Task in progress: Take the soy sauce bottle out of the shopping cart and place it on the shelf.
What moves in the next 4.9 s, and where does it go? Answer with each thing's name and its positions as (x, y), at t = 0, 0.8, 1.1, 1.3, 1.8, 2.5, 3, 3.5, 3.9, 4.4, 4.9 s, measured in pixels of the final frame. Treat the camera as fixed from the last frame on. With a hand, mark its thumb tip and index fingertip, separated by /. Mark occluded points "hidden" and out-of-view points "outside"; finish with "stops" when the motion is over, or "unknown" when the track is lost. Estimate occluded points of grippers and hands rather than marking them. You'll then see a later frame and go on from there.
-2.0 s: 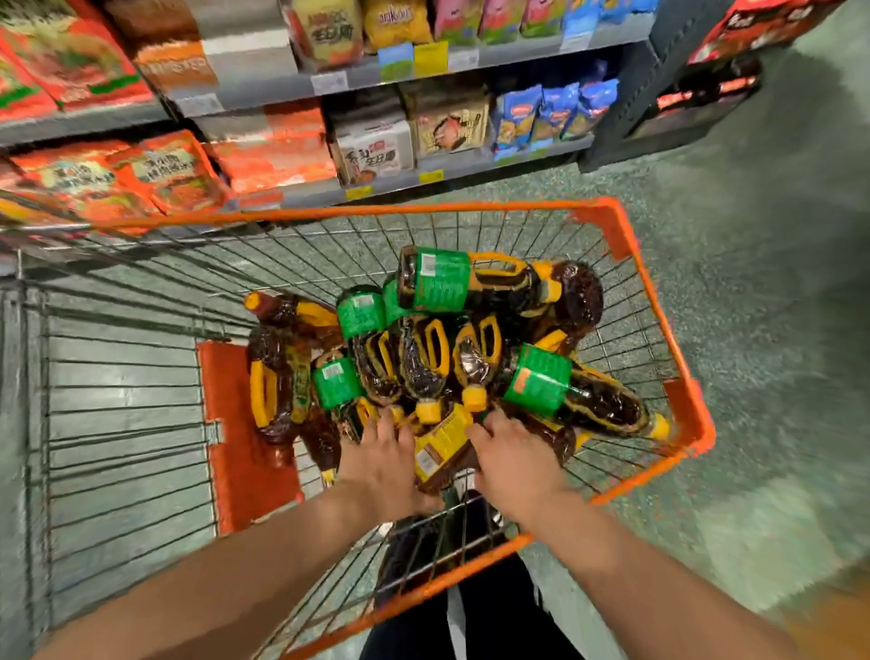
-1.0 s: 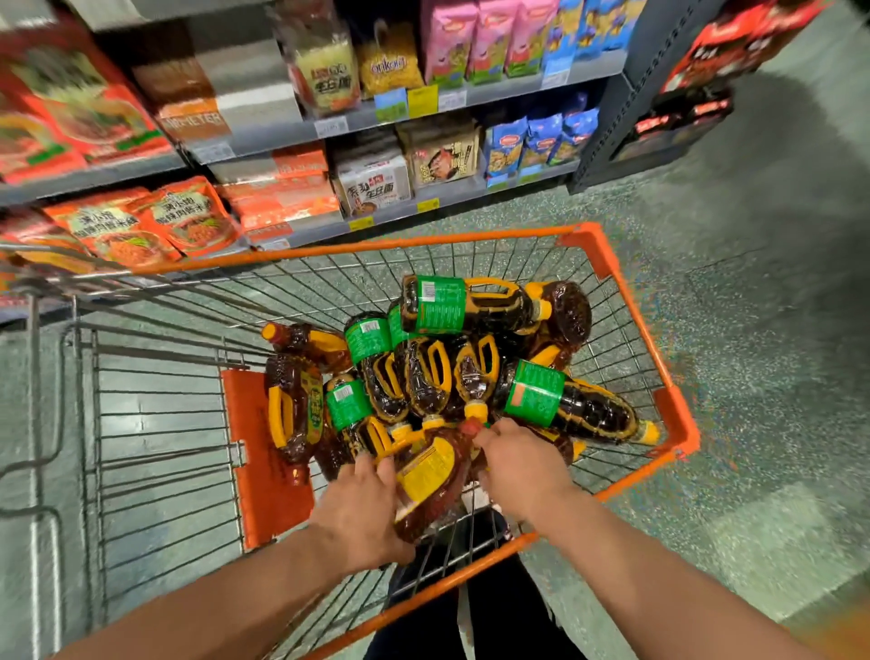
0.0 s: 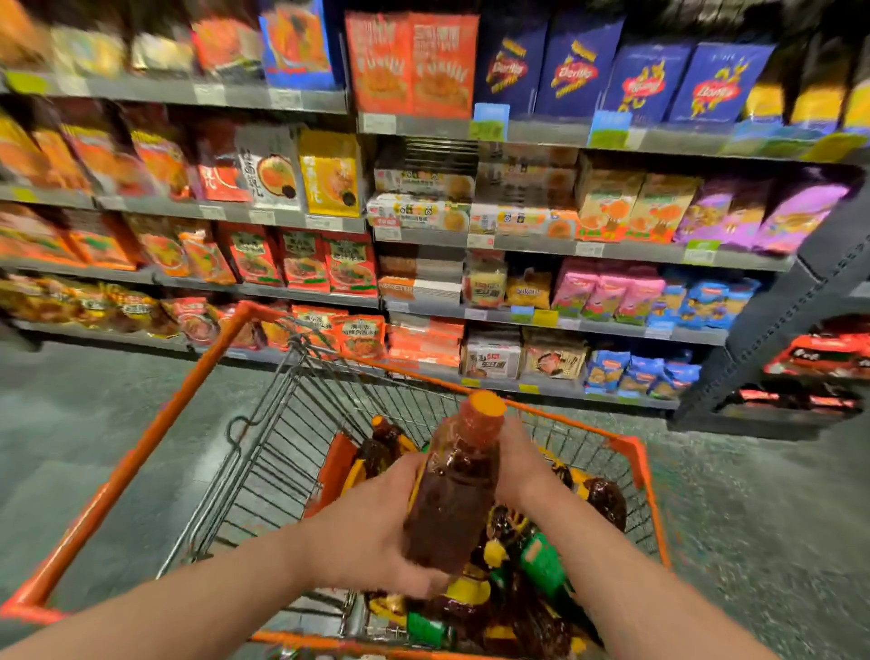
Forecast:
amber bottle with red cap and yellow label: (453, 493) outside outside hidden hidden hidden hidden hidden hidden hidden hidden
left hand: (451, 583)/(448, 452) outside outside unknown
right hand: (440, 441)/(451, 443) (283, 636)/(305, 618) outside unknown

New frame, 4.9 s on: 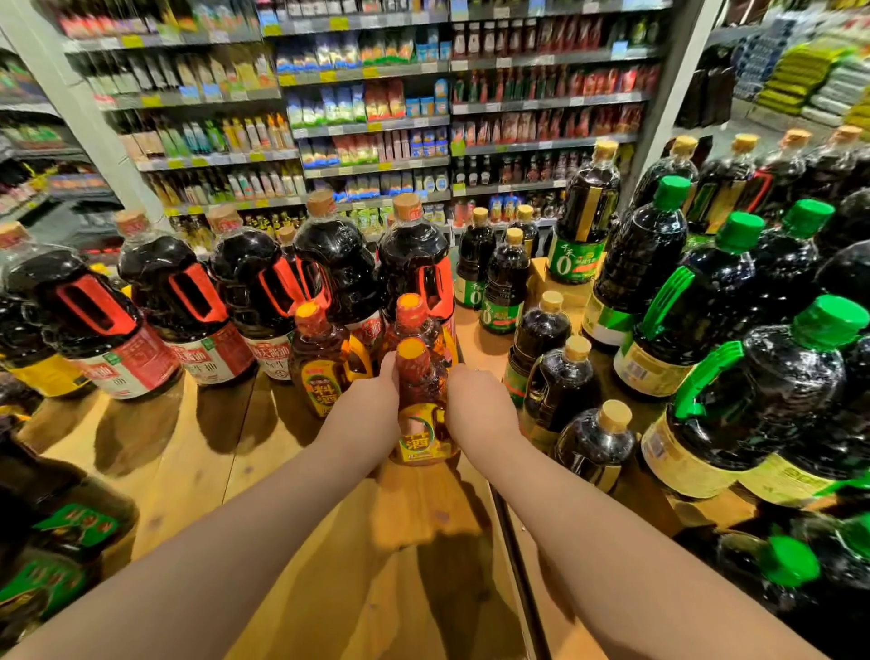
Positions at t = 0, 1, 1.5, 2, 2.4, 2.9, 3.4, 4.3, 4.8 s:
left hand: (403, 412)/(382, 337) (488, 551)/(449, 498) outside unknown
right hand: (470, 395)/(459, 387) (531, 489)/(527, 464) outside unknown

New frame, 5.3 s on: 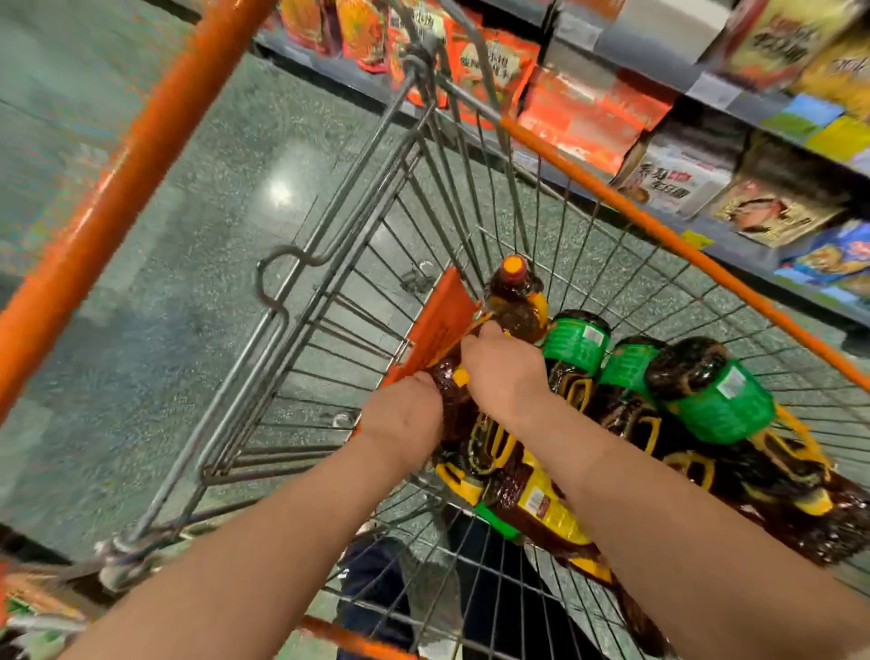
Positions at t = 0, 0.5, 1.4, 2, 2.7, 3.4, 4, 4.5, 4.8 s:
amber bottle with red cap and yellow label: (453, 381) (424, 438) hidden hidden hidden hidden hidden hidden hidden
left hand: (425, 403)/(416, 382) (427, 446)/(375, 373) unknown
right hand: (486, 365)/(478, 351) (474, 426)/(481, 421) unknown

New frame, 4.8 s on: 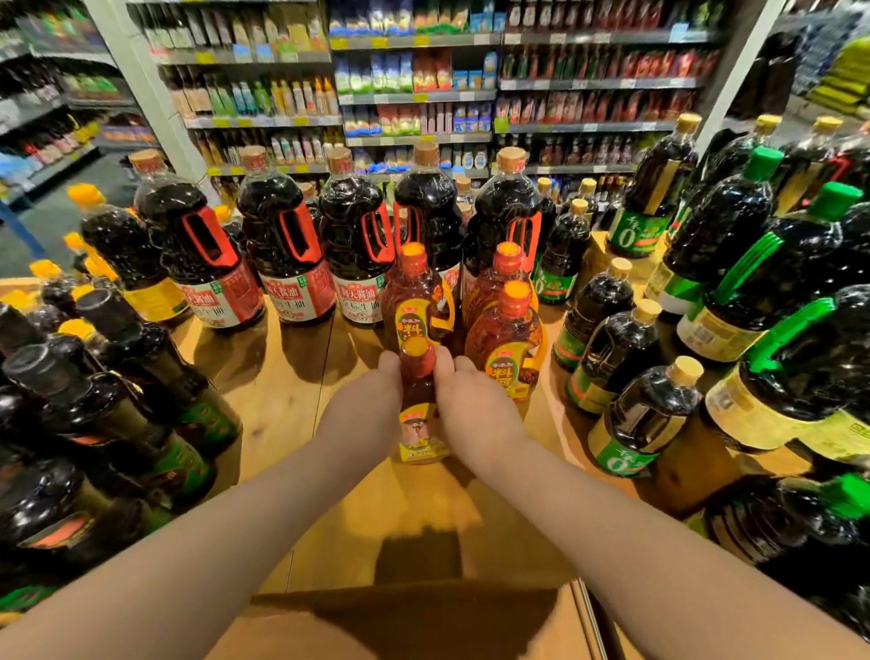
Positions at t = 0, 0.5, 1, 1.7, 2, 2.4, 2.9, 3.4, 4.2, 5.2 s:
amber bottle with red cap and yellow label: (419, 406) (418, 362) (424, 347) (430, 352) stops
left hand: (411, 429)/(395, 370) (407, 375)/(392, 311) (403, 366)/(392, 303) outside unknown
right hand: (442, 401)/(434, 339) (451, 353)/(440, 300) (455, 346)/(449, 286) outside unknown

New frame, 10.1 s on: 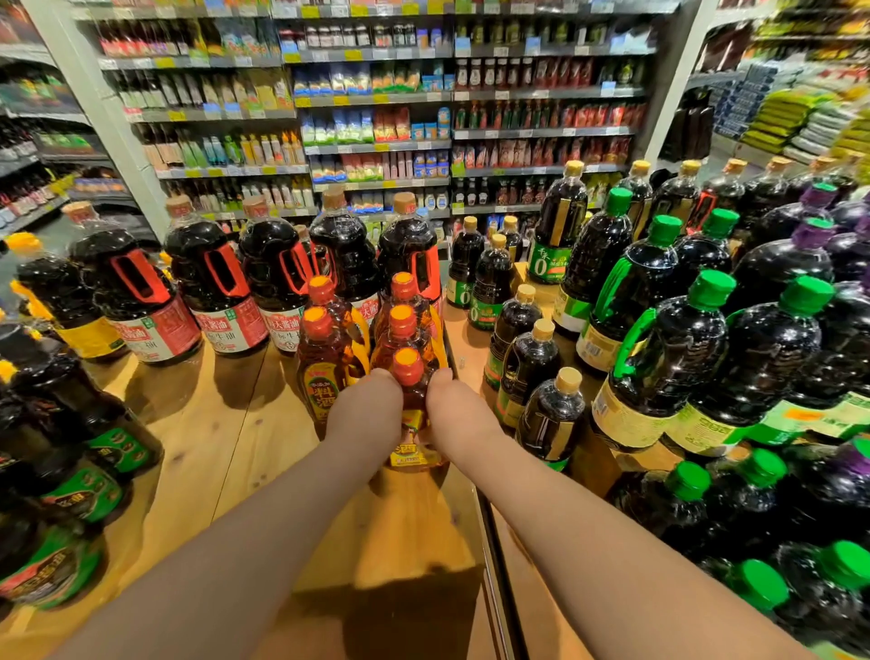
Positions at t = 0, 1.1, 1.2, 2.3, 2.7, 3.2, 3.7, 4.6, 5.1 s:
amber bottle with red cap and yellow label: (413, 415) (392, 424) (392, 424) hidden hidden hidden hidden hidden hidden
left hand: (382, 409)/(378, 386) (461, 525)/(466, 498) (494, 593)/(503, 561) unknown
right hand: (431, 419)/(439, 384) (476, 526)/(483, 494) (504, 598)/(517, 558) unknown

